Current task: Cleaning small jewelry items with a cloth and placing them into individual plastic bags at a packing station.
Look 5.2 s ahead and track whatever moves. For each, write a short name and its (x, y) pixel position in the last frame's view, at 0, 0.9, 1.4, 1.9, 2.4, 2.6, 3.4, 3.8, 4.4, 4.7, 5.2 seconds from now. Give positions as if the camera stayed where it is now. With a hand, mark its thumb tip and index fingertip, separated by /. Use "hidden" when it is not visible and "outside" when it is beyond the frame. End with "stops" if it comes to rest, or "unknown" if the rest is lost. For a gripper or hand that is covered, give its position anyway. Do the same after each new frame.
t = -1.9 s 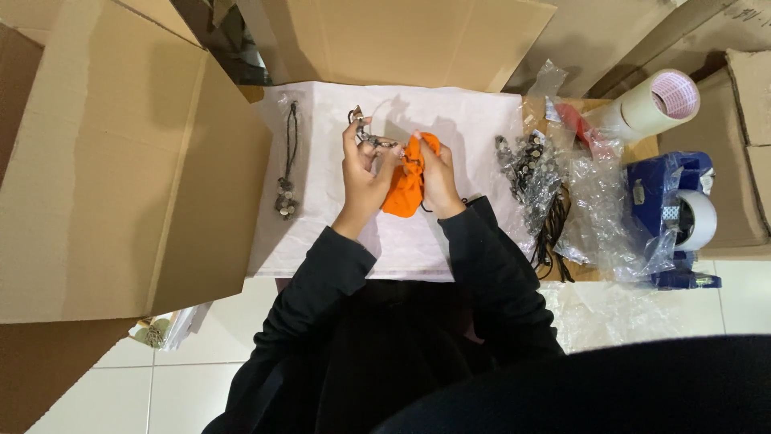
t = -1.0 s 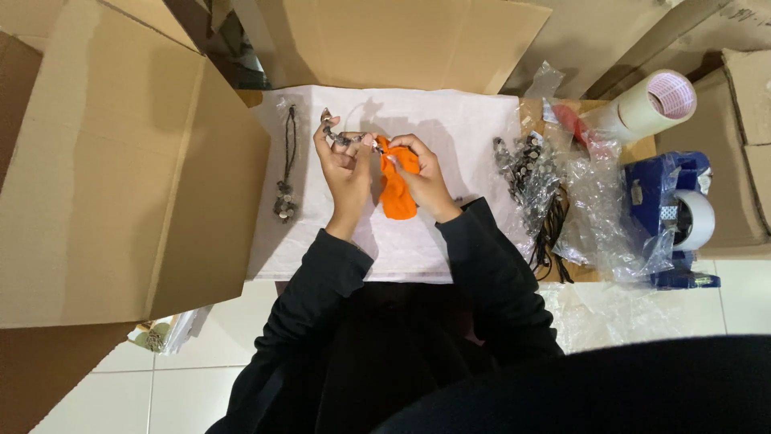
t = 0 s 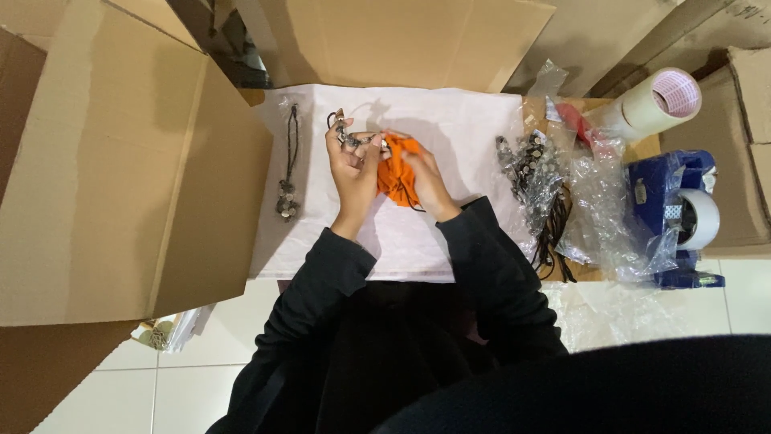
left hand: (374, 138)/(347, 120) (385, 147)/(359, 126) (388, 145)/(364, 128) (377, 140)/(350, 126) (363, 136)/(335, 126) (361, 136)/(333, 126) (362, 137)/(335, 126) (363, 136)/(337, 126) (366, 136)/(339, 125) (367, 137)/(339, 126) (355, 133)/(323, 124)
right hand: (395, 146)/(386, 128) (401, 145)/(395, 140) (406, 150)/(404, 143) (419, 128)/(406, 130) (381, 138)/(381, 140) (381, 157)/(385, 157) (381, 154)/(386, 171) (432, 134)/(414, 126) (387, 160)/(386, 148) (400, 146)/(397, 142) (383, 156)/(377, 157)

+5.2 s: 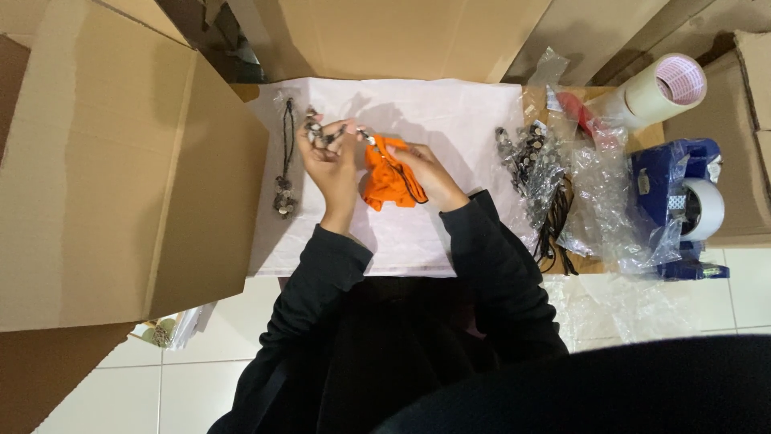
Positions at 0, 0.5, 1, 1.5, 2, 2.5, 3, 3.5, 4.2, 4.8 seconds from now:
orange cleaning cloth: (390, 175) (388, 174) (395, 167) (392, 173) (436, 140) (409, 137) (400, 154) (395, 147) (390, 179) (390, 171)
beaded necklace with black cord: (354, 130) (353, 127) (358, 128) (359, 129) (372, 140) (383, 129) (386, 137) (367, 133) (370, 146) (367, 141)
left hand: (351, 127)/(318, 119) (347, 124)/(311, 115) (374, 135)/(305, 113) (371, 133)/(306, 111) (365, 131)/(339, 106) (358, 139)/(387, 111) (398, 143)/(400, 121) (379, 136)/(382, 124) (364, 129)/(379, 132) (347, 125)/(361, 124)
right hand: (379, 151)/(374, 151) (379, 154)/(370, 146) (409, 134)/(392, 129) (392, 142)/(388, 131) (479, 111)/(456, 88) (395, 142)/(391, 118) (400, 136)/(392, 140) (406, 134)/(400, 144) (383, 152)/(376, 163) (390, 143)/(379, 144)

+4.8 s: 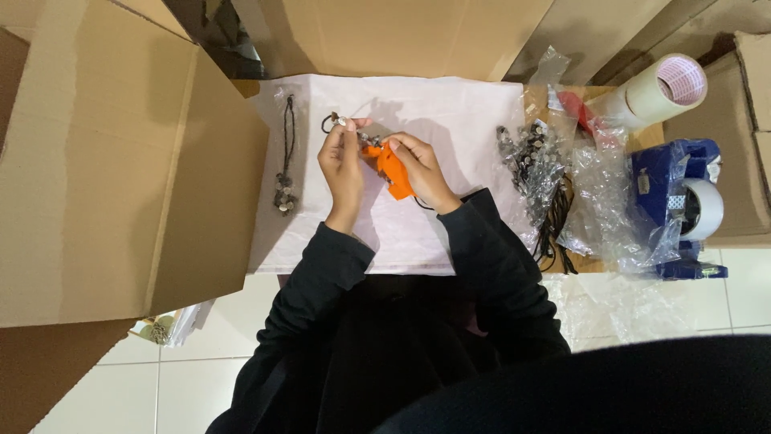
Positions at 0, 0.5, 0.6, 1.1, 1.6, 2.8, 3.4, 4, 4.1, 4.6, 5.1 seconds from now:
orange cleaning cloth: (392, 169) (404, 152) (409, 149) (402, 160) (408, 152) (399, 168) (390, 175) (390, 173) (389, 176) (417, 146) (402, 166)
beaded necklace with black cord: (369, 139) (384, 133) (386, 136) (383, 137) (384, 142) (376, 142) (370, 137) (365, 134) (364, 136) (386, 140) (387, 136)
left hand: (350, 123)/(363, 121) (391, 139)/(376, 116) (390, 140)/(376, 117) (392, 144)/(382, 123) (392, 142)/(383, 125) (388, 141)/(377, 128) (376, 132)/(364, 118) (359, 130)/(346, 117) (356, 125)/(346, 110) (394, 148)/(366, 105) (399, 163)/(391, 109)
right hand: (392, 140)/(380, 142) (416, 127)/(415, 128) (423, 124)/(428, 128) (400, 135)/(401, 132) (420, 127)/(417, 133) (394, 143)/(379, 133) (391, 151)/(377, 155) (387, 146)/(376, 154) (385, 150)/(374, 154) (449, 116)/(433, 115) (388, 149)/(389, 140)

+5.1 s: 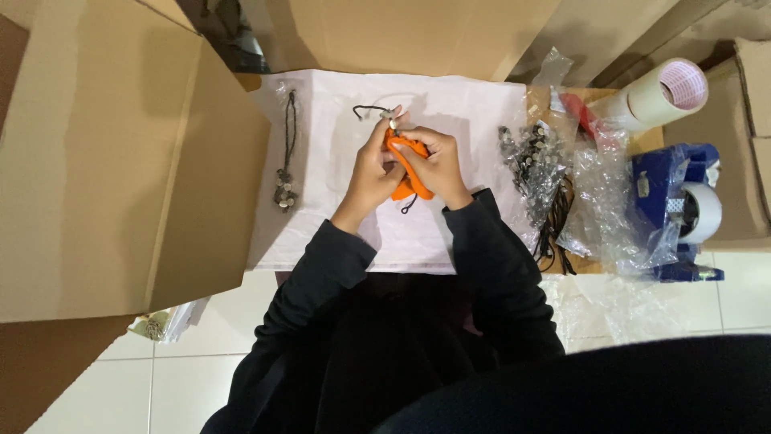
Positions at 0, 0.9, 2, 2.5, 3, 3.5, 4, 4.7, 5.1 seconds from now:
orange cleaning cloth: (407, 164) (413, 156) (398, 172) (396, 173) (403, 168) (394, 177) (406, 166) (404, 175) (413, 162)
beaded necklace with black cord: (393, 134) (397, 136) (375, 129) (368, 128) (375, 132) (360, 130) (370, 136) (377, 140) (379, 143)
left hand: (404, 161)/(397, 106) (408, 155)/(394, 111) (375, 129)/(339, 106) (366, 126)/(329, 108) (370, 133)/(337, 116) (355, 126)/(314, 110) (386, 132)/(330, 106) (401, 140)/(364, 107) (405, 143)/(360, 107)
right hand: (394, 146)/(394, 138) (431, 121)/(417, 135) (390, 146)/(392, 162) (397, 134)/(385, 154) (414, 120)/(402, 147) (387, 152)/(384, 161) (414, 131)/(404, 128) (408, 133)/(400, 151) (437, 112)/(425, 140)

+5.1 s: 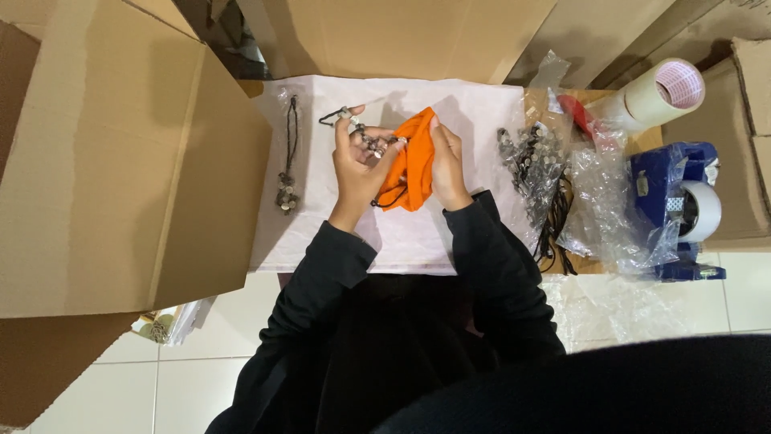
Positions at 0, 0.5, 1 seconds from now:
left hand: (401, 144)/(357, 110) (384, 134)/(346, 111) (383, 135)/(357, 115)
right hand: (432, 113)/(421, 141) (397, 143)/(399, 130) (395, 147)/(392, 144)

